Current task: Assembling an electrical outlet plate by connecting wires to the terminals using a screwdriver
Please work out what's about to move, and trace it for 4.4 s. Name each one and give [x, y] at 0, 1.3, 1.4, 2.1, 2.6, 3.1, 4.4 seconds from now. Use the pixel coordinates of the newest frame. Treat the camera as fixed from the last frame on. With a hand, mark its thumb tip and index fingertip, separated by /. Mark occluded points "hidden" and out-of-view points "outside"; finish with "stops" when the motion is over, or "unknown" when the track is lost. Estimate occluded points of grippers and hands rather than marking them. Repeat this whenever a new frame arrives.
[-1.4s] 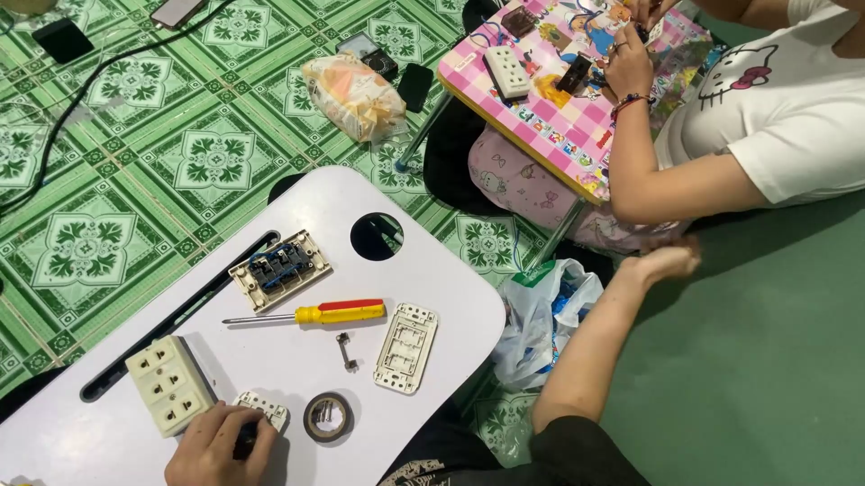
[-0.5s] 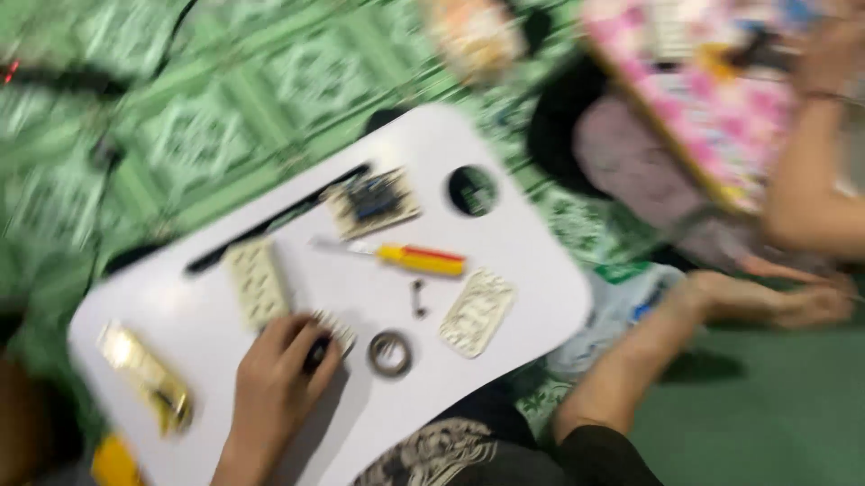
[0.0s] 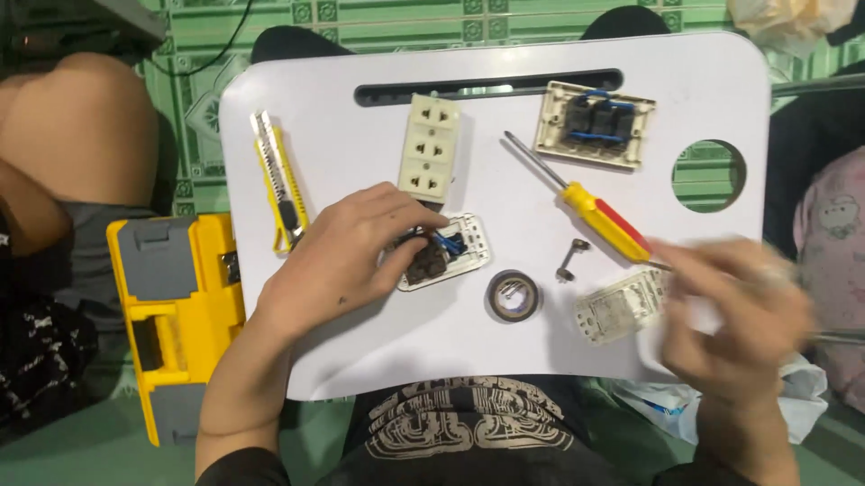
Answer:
white outlet plate with dark terminals: [441, 252] [426, 262] [430, 262] [419, 265] [417, 269] [427, 270] [443, 272]
small green-handled screwdriver: [669, 267] [506, 228] [507, 228] hidden hidden hidden [493, 216]
left hand: [422, 240]/[441, 225] [418, 244]/[424, 238] [418, 242]/[427, 238] [425, 284]/[413, 217] [424, 283]/[402, 229] [425, 285]/[410, 250] [433, 263]/[440, 258]
right hand: [679, 296]/[671, 248] [443, 255]/[437, 251] [444, 255]/[438, 251] [429, 251]/[425, 255] [432, 246]/[423, 251] [431, 249]/[416, 252] [473, 295]/[481, 263]

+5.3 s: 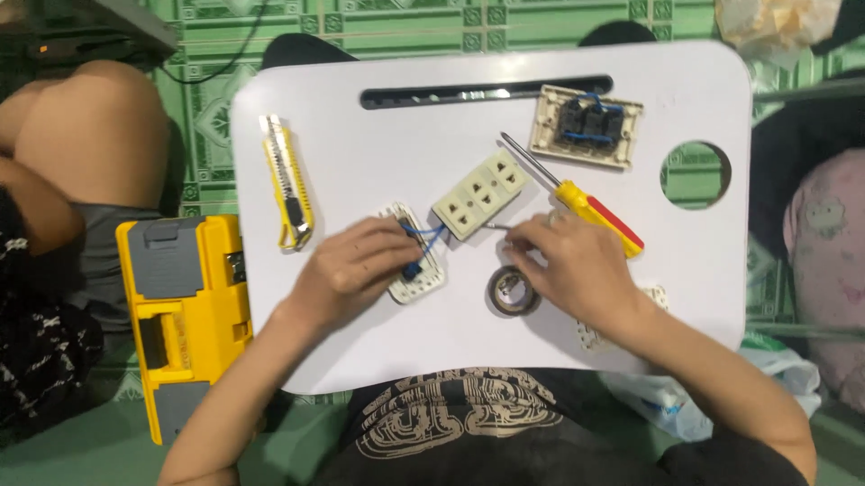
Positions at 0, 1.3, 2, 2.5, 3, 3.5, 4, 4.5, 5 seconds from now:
white outlet plate with dark terminals: [411, 257] [412, 226] [415, 229] [411, 234] [416, 236] [430, 236] [433, 234] [435, 229] [433, 224]
cream triple socket block: [480, 194] [480, 194] [480, 194] [480, 194] [480, 194] [511, 160] [539, 152] stops
small green-handled screwdriver: [520, 232] [499, 310] [534, 290] [503, 290] [470, 273] [456, 251] [452, 251] [458, 244] [466, 238]
left hand: [416, 261]/[421, 260] [415, 219]/[420, 226] [406, 233]/[413, 222] [388, 246]/[415, 224] [406, 230]/[421, 225] [422, 228]/[429, 220] [431, 223]/[441, 220] [434, 206]/[436, 207] [432, 211]/[437, 209]
right hand: [515, 257]/[514, 242] [519, 293]/[516, 294] [533, 296]/[532, 291] [502, 267]/[485, 261] [450, 226]/[437, 226] [447, 220]/[446, 220] [454, 222]/[444, 215] [455, 214]/[442, 199] [451, 215]/[442, 186]

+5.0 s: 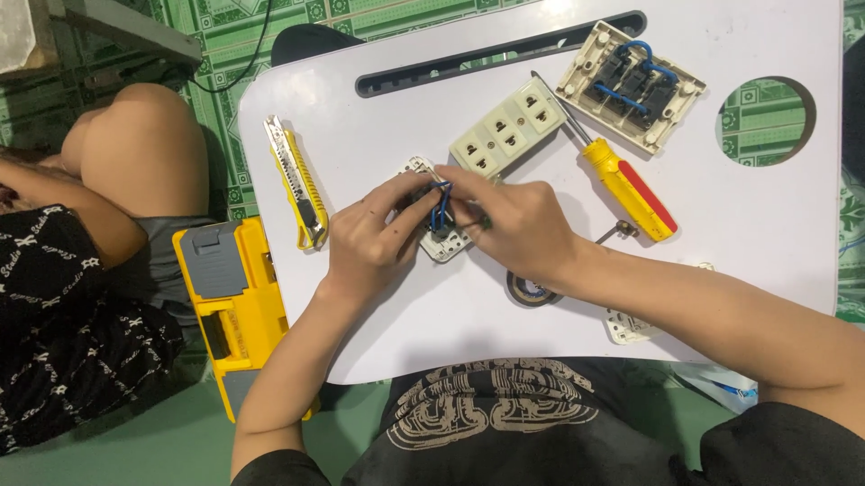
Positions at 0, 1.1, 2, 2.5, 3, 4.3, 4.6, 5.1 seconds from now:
small green-handled screwdriver: [473, 224] [487, 203] [486, 242] [479, 215] [481, 203] [485, 202] [485, 202] [479, 207]
left hand: [433, 200]/[437, 197] [437, 210]/[438, 204] [445, 212]/[441, 194] [440, 214]/[440, 197] [429, 221]/[437, 209] stops
right hand: [457, 201]/[440, 171] [456, 201]/[444, 174] [473, 230]/[449, 172] [504, 223]/[492, 209] [481, 208]/[480, 202] [485, 201]/[483, 199] stops

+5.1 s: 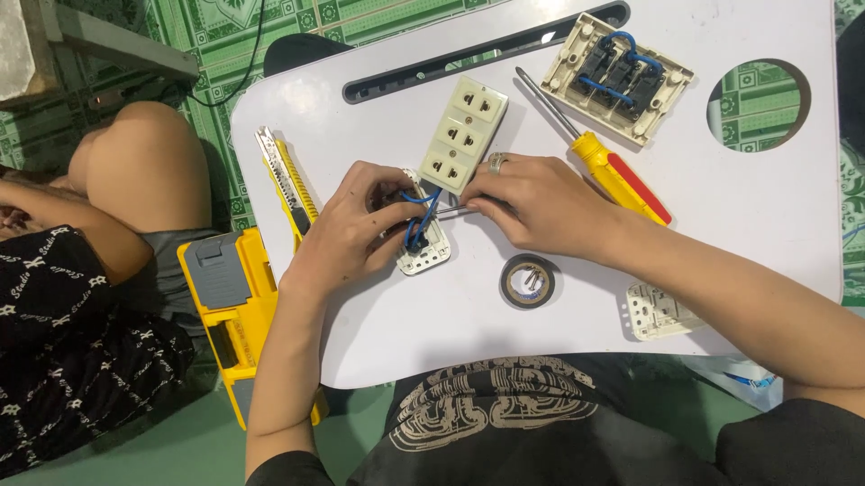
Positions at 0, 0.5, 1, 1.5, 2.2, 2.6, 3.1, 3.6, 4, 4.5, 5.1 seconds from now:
small green-handled screwdriver: [468, 207] [470, 207] [470, 207] [477, 207] [470, 213] [463, 211] [467, 211] [460, 215] stops
right hand: [469, 199]/[471, 201] [468, 204]/[469, 204] [469, 205]/[471, 206] [470, 213]/[468, 204] [472, 213]/[474, 210] [463, 216]/[471, 206] [468, 211]/[474, 204] [473, 213]/[470, 211] [470, 228]/[463, 221] [470, 225]/[462, 229] [460, 219]/[467, 220]

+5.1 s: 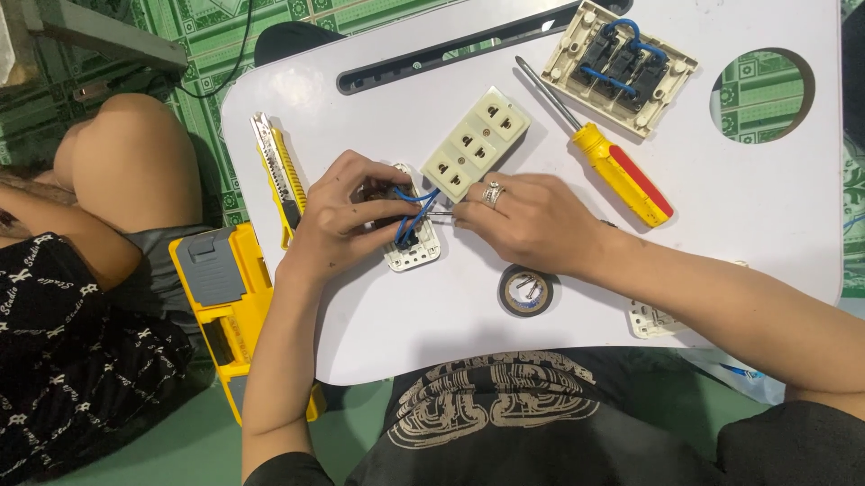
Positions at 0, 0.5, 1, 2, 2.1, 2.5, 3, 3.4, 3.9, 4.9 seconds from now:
right hand: [459, 214]/[467, 215] [467, 202]/[475, 201] [468, 201]/[479, 191] [467, 214]/[487, 199] [465, 215]/[482, 198] [466, 207]/[477, 192] [461, 211]/[477, 193] [466, 213]/[477, 189] [464, 209]/[471, 188] [472, 208]/[477, 194]

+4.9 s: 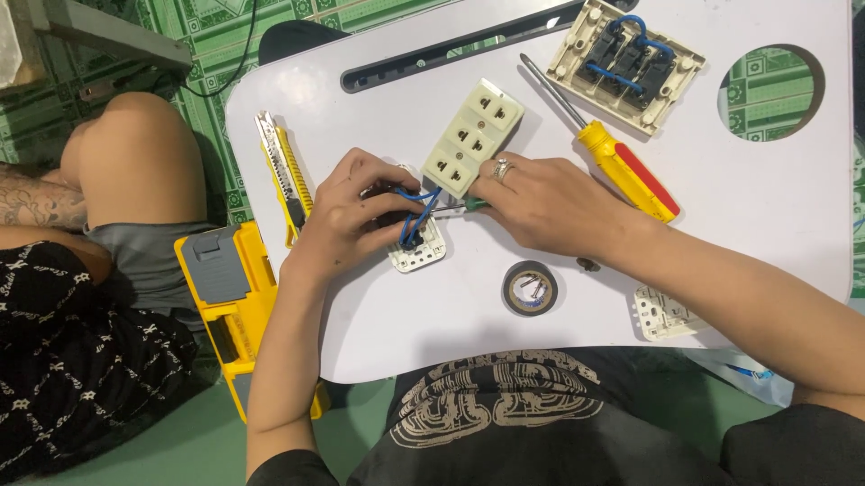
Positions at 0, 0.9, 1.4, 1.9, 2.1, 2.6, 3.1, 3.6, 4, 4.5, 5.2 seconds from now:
small green-handled screwdriver: [470, 204] [470, 204] [472, 205] [475, 206] [470, 200] [469, 207] [467, 209] [461, 207] [493, 205] [506, 204] [514, 200]
left hand: [428, 217]/[420, 210] [430, 217]/[421, 210] [428, 217]/[420, 211] [430, 216]/[420, 209] [428, 215]/[420, 207] [429, 215]/[421, 209] [429, 215]/[418, 207] [428, 221]/[414, 209] [421, 223]/[414, 206] [388, 211]/[403, 197] [423, 241]/[402, 194]
right hand: [476, 206]/[481, 192] [473, 206]/[489, 196] [476, 210]/[486, 199] [478, 208]/[481, 196] [479, 201]/[485, 191] [473, 208]/[485, 201] [473, 209]/[481, 200] [468, 210]/[475, 205] [490, 212]/[494, 197] [546, 213]/[528, 192] [560, 144]/[562, 150]

